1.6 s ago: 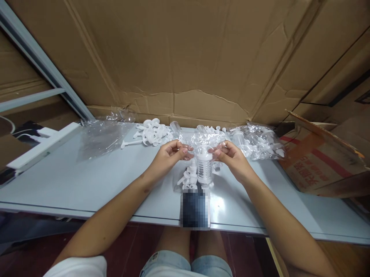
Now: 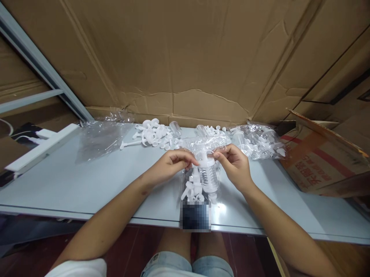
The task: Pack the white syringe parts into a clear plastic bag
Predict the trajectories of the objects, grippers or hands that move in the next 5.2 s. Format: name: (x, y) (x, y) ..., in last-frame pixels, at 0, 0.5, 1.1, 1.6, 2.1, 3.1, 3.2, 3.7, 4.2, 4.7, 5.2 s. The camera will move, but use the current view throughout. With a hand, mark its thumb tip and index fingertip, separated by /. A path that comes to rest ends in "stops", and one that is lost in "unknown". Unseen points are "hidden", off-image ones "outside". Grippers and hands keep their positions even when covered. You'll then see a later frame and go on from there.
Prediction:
clear plastic bag of white syringe parts: (201, 175) (202, 175) (202, 176) (200, 173) (200, 173) (207, 170) (206, 170) (200, 171) (201, 171) (200, 169) (199, 166)
left hand: (191, 162)/(198, 167) (194, 165)/(202, 165) (192, 165)/(204, 161) (195, 166)/(200, 162) (195, 166)/(199, 163) (187, 164)/(197, 158) (188, 163)/(197, 157) (191, 159)/(190, 159) (190, 159)/(190, 158) (188, 153)/(181, 154) (187, 153)/(181, 134)
right hand: (216, 153)/(220, 157) (215, 153)/(220, 155) (217, 150)/(221, 152) (212, 157)/(211, 155) (213, 157)/(215, 158) (216, 151)/(216, 155) (215, 151)/(216, 156) (215, 151)/(211, 148) (220, 147)/(220, 147) (214, 155)/(218, 160) (214, 154)/(216, 159)

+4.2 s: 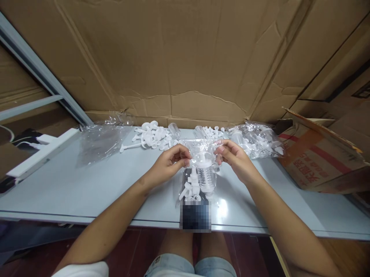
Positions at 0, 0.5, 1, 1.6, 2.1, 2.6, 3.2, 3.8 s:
clear plastic bag of white syringe parts: (199, 172) (199, 169) (198, 166) (194, 168) (197, 166) (195, 192) (196, 186) (194, 182)
left hand: (189, 160)/(189, 158) (187, 154)/(180, 155) (186, 154)/(179, 136) (189, 154)/(184, 140) (187, 152)/(184, 140) (188, 151)/(183, 161) (189, 151)/(186, 160) (184, 147)/(183, 154)
right hand: (218, 147)/(218, 147) (213, 155)/(217, 160) (212, 154)/(215, 159) (210, 155)/(213, 160) (215, 151)/(217, 150) (210, 153)/(214, 159) (213, 150)/(216, 155) (214, 149)/(213, 151)

